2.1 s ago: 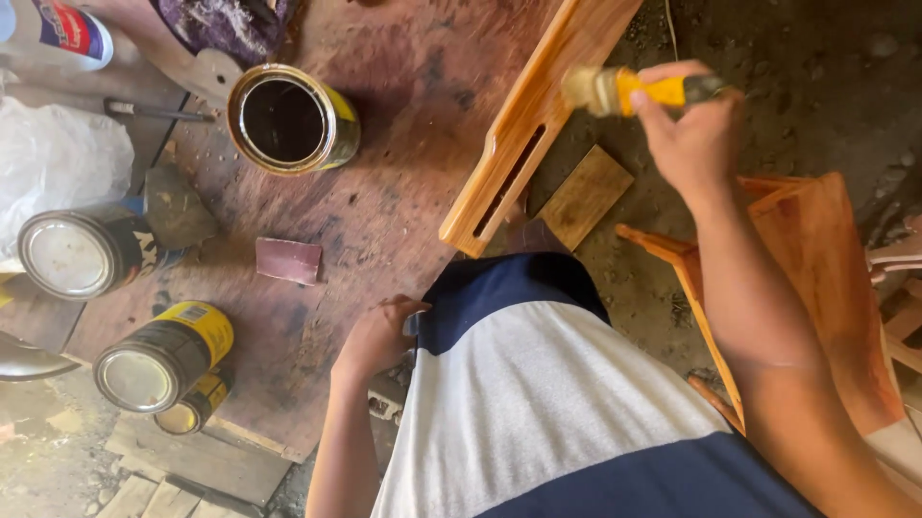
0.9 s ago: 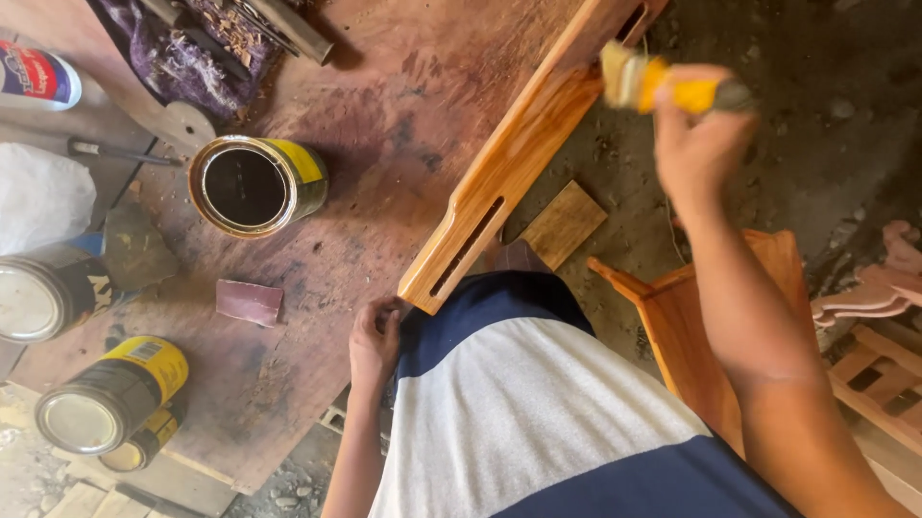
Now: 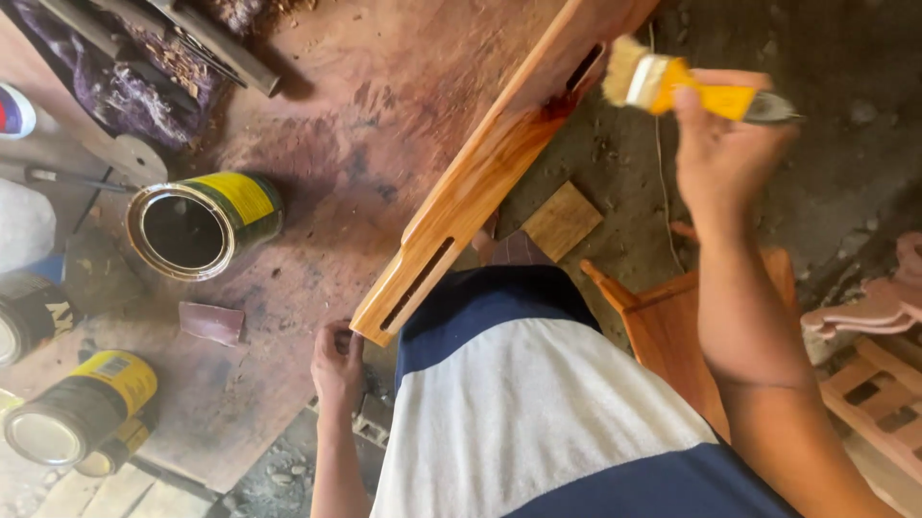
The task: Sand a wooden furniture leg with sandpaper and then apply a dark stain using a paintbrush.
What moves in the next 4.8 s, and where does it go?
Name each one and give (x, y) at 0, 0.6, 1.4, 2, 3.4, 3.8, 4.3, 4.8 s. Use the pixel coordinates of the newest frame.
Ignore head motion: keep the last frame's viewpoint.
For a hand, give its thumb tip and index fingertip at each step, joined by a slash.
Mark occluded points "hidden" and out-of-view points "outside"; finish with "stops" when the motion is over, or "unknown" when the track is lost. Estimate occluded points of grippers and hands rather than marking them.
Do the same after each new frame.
yellow-handled paintbrush: (691, 91) (629, 70) (534, 134) (521, 183) (550, 185) (722, 174) (601, 272) (798, 234)
open yellow can of dark stain: (202, 226) (202, 226) (202, 226) (202, 226) (241, 240) (520, 215) (587, 221) (585, 209)
left hand: (359, 331)/(349, 327) (361, 330)/(350, 326) (361, 337)/(352, 334) (340, 335)/(334, 328) (289, 266)/(97, 307) (510, 301)/(398, 215) (563, 318)/(488, 213) (558, 310)/(482, 205)
right hand: (683, 102)/(697, 94) (628, 51)/(641, 54) (557, 96)/(569, 85) (522, 203)/(522, 200) (548, 186)/(551, 174) (786, 170)/(787, 151) (575, 278)/(576, 255) (806, 221)/(828, 218)

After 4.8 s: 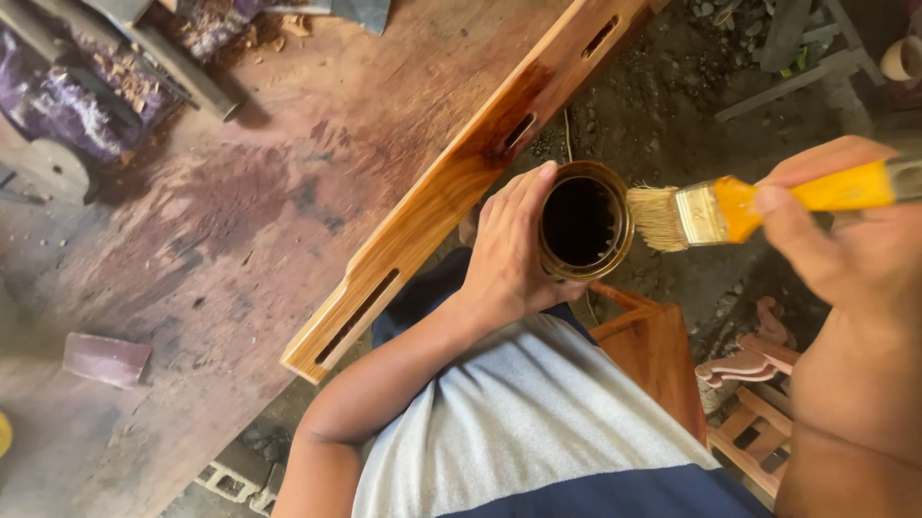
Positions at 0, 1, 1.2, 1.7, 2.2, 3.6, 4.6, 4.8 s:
yellow-handled paintbrush: (764, 203) (728, 44) (710, 71) outside (697, 16) (601, 153) (638, 170) (627, 173)
open yellow can of dark stain: (582, 222) (436, 260) (435, 254) (428, 255) (421, 259) (424, 254) (435, 258) (436, 254)
left hand: (578, 285)/(546, 169) (495, 288)/(360, 274) (493, 282)/(360, 266) (488, 282)/(352, 269) (479, 284)/(340, 272) (480, 282)/(343, 263) (489, 279)/(351, 254) (490, 279)/(358, 253)
right hand: (769, 192)/(781, 190) (725, 45)/(736, 36) (703, 79)/(716, 68) outside (708, 1)/outside (600, 146)/(619, 144) (622, 168)/(625, 156) (617, 178)/(622, 165)

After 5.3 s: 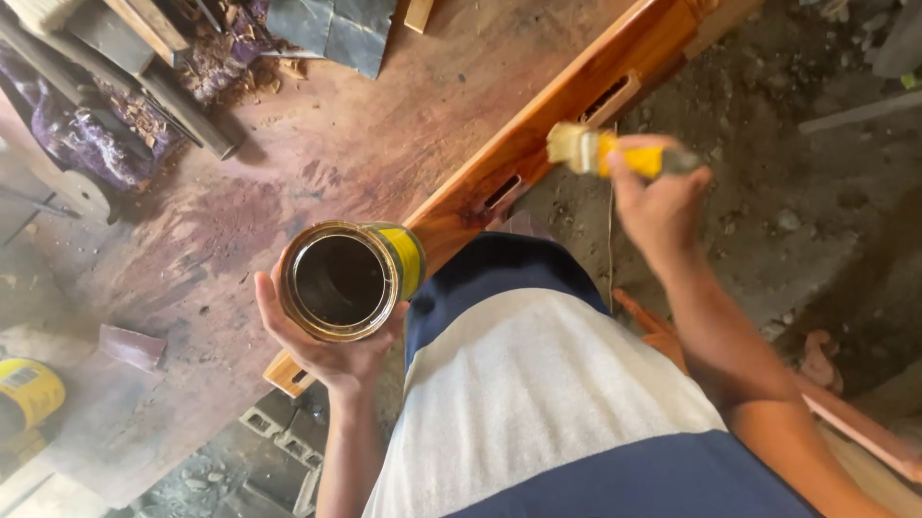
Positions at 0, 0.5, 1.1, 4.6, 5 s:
yellow-handled paintbrush: (619, 154) (612, 107) (605, 105) (521, 61) (316, 219)
open yellow can of dark stain: (349, 279) (340, 274) (331, 214) (318, 266) (328, 234)
left hand: (405, 311)/(259, 287) (401, 306)/(254, 289) (391, 224)/(262, 218) (338, 335)/(237, 359) (397, 248)/(264, 237)
right hand: (611, 163)/(617, 162) (596, 136)/(592, 132) (592, 114)/(599, 95) (547, 57)/(547, 38) (311, 229)/(308, 216)

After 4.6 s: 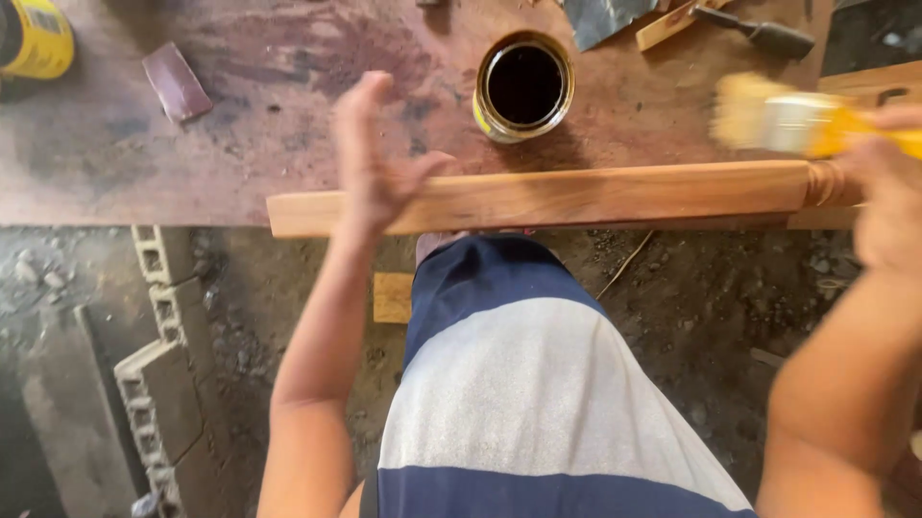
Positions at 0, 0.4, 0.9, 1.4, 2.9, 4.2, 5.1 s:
yellow-handled paintbrush: (836, 129) (578, 56) (636, 56) (592, 121) (858, 304) (901, 322) outside
open yellow can of dark stain: (523, 89) (550, 78) (547, 75) (543, 96) (553, 56) (544, 50) (536, 45)
left hand: (450, 157)/(379, 76) (552, 150)/(500, 20) (546, 135)/(508, 19) (528, 153)/(520, 40) (543, 120)/(527, 1) (535, 115)/outside (532, 105)/outside
right hand: (862, 145)/(874, 134) (564, 57)/(574, 46) (626, 44)/(641, 50) (599, 118)/(611, 111) (845, 276)/(848, 283) (873, 323)/(889, 321) outside

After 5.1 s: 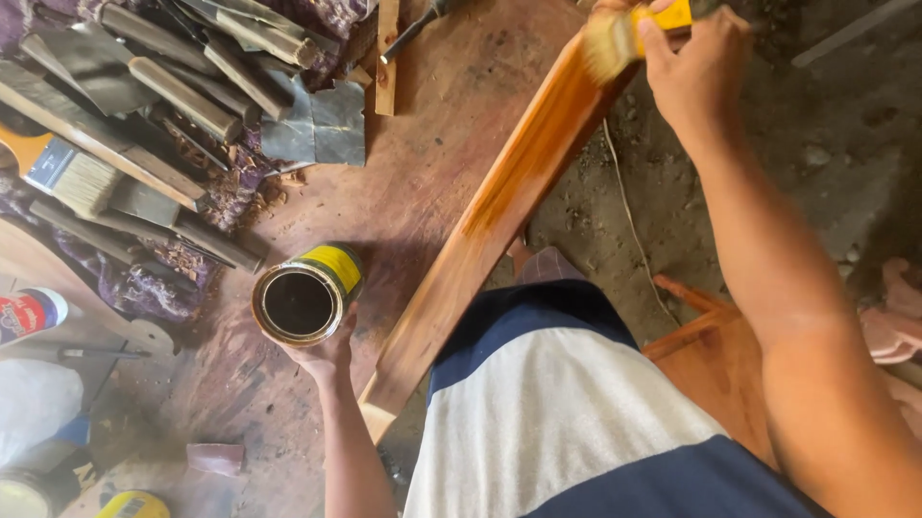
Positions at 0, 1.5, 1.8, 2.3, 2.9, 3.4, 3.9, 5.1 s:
yellow-handled paintbrush: (651, 23) (298, 299) (313, 296) (348, 367) (543, 196) (585, 103) hidden (522, 242)
open yellow can of dark stain: (305, 295) (339, 296) (337, 290) (347, 289) (288, 337) (294, 321) stops
left hand: (354, 305)/(261, 301) (387, 316)/(276, 304) (387, 314)/(275, 300) (395, 321)/(291, 294) (340, 353)/(236, 351) (338, 330)/(262, 325) (340, 325)/(257, 324) (335, 340)/(251, 320)
right hand: (656, 26)/(656, 24) (296, 320)/(286, 303) (306, 300)/(300, 293) (365, 366)/(331, 366) (541, 184)/(546, 181) (571, 112)/(577, 110) unknown

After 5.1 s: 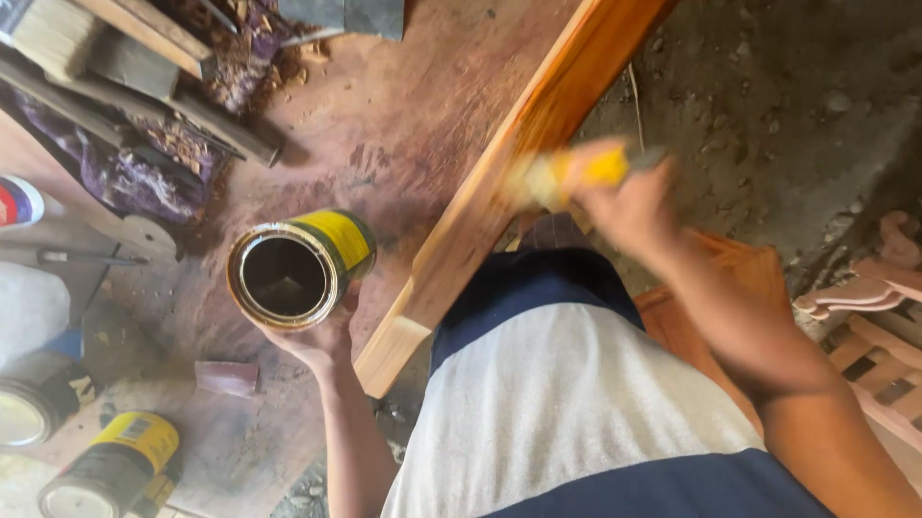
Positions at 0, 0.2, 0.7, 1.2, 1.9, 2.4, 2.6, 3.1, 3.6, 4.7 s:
yellow-handled paintbrush: (579, 171) (575, 188) (501, 237) (636, 27) (330, 163) (253, 254) (319, 264) (532, 235) (535, 264) hidden
open yellow can of dark stain: (300, 268) (298, 266) (300, 269) (309, 261) (309, 242) (302, 254) (317, 271) (283, 306) (278, 348) (267, 359)
left hand: (356, 292)/(251, 268) (355, 298)/(251, 265) (363, 287)/(255, 265) (374, 289)/(258, 263) (368, 267)/(240, 244) (368, 285)/(238, 264) (374, 307)/(253, 274) (339, 333)/(221, 295) (328, 382)/(230, 336) (321, 386)/(228, 354)
right hand: (575, 174)/(580, 165) (581, 186)/(586, 190) (517, 208)/(517, 206) (620, 62)/(624, 47) (325, 179)/(328, 150) (256, 267)/(245, 247) (321, 268)/(323, 260) (517, 236)/(539, 214) (543, 237)/(553, 231) (591, 105)/(602, 99)

